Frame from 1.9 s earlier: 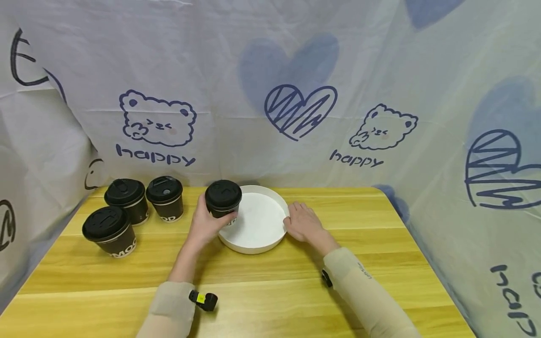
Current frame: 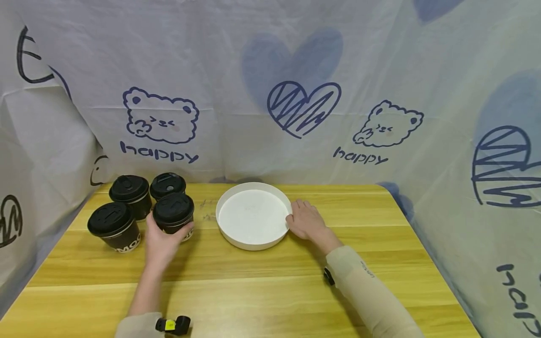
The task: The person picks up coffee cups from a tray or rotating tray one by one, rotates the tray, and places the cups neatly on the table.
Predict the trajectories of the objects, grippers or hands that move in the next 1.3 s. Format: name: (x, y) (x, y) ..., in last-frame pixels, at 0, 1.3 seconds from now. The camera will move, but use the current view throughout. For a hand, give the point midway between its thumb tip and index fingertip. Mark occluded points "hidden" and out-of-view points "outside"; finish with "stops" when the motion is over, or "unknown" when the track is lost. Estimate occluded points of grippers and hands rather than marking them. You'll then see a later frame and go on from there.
black lidded coffee cup: (174, 215) (157, 221)
left hand: (178, 212) (161, 218)

